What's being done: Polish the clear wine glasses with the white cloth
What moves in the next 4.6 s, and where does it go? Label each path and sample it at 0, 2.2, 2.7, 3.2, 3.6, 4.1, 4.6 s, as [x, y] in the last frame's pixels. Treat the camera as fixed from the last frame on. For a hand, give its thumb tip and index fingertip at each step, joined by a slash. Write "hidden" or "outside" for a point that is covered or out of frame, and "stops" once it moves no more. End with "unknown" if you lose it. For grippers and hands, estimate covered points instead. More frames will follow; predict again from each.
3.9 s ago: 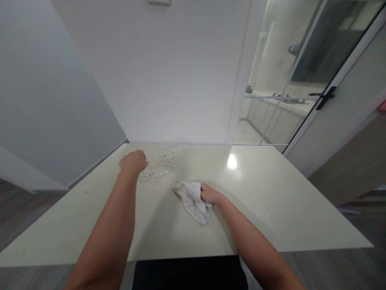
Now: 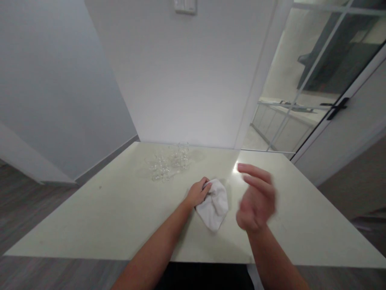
white cloth: [213, 205] hidden [221, 189] [212, 190] [212, 203] [215, 214] [215, 214]
left hand: [211, 184]/[210, 186] [213, 183]/[203, 171] [209, 178]/[205, 170] [212, 182]/[207, 175] [212, 185]/[210, 176] stops

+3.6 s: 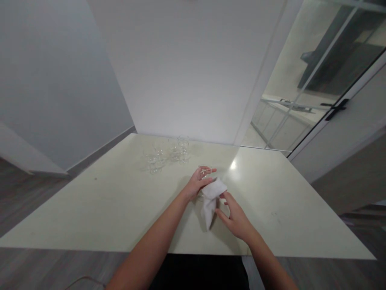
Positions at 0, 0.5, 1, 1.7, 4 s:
white cloth: [211, 198] [215, 209] [215, 209] [215, 209] hidden
right hand: [219, 209]/[218, 192] [238, 273]/[235, 275] [243, 268]/[235, 260] [239, 285]/[240, 283] unknown

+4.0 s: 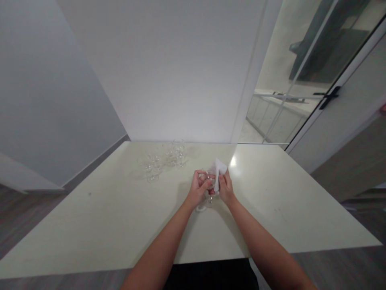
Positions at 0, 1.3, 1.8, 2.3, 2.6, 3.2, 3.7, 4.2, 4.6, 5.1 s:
left hand: [212, 181]/[205, 174] [212, 180]/[210, 170] [210, 177]/[209, 169] [214, 182]/[214, 175] [214, 181]/[218, 178] [217, 186]/[218, 182] [220, 189]/[219, 179] [219, 191]/[217, 179] [216, 187]/[218, 182] [216, 188]/[217, 182]

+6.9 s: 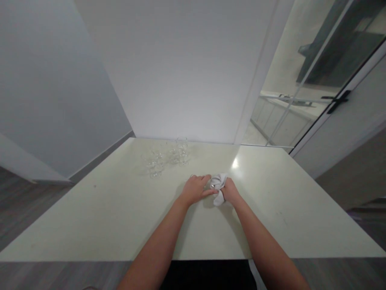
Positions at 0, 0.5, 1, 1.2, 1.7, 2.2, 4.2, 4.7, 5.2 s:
clear wine glass: [211, 184] [210, 188] [209, 187] [211, 181] [209, 189] [212, 185] [203, 172] [210, 172] [209, 174]
left hand: [217, 193]/[211, 179] [212, 182]/[209, 184] [215, 185]/[210, 184] [216, 186]/[212, 176] [213, 183]/[210, 189] [220, 195]/[216, 179] [191, 163]/[202, 165] [197, 166]/[206, 170] [207, 172]/[205, 167]
right hand: [217, 186]/[215, 186] [211, 188]/[212, 190] [211, 189]/[212, 189] [213, 184]/[210, 183] [211, 189]/[213, 187] [213, 186]/[214, 185] [217, 176]/[209, 178] [224, 171]/[220, 172] [224, 172]/[217, 176]

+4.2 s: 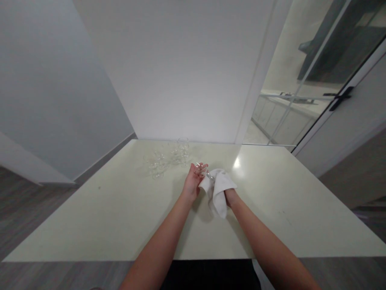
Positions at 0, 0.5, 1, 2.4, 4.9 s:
white cloth: [219, 190] [223, 183] [222, 186] [214, 204] hidden
clear wine glass: [205, 172] [211, 172] [211, 174] [238, 157] [241, 162]
clear wine glass: [184, 151] [184, 151] [184, 151] [184, 151] [216, 176]
left hand: [193, 164]/[203, 165] [198, 166]/[207, 170] [209, 172]/[207, 167] [243, 154]/[235, 147] [215, 183]/[216, 168]
right hand: [218, 176]/[211, 178] [226, 171]/[222, 171] [225, 172]/[219, 176] [205, 190]/[199, 187] unknown

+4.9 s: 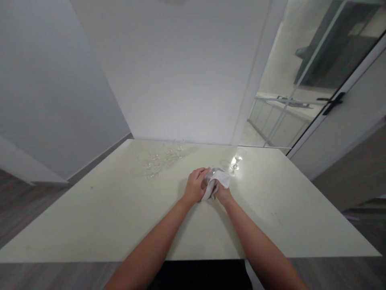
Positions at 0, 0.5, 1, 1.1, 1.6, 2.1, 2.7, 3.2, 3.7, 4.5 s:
left hand: [209, 185]/[211, 169] [207, 182]/[200, 166] [206, 187]/[211, 171] [205, 186]/[211, 173] [205, 185]/[208, 177] [207, 184]/[208, 180] [208, 184]/[207, 184] [208, 183]/[207, 183] [205, 180]/[202, 175] [206, 181]/[203, 176]

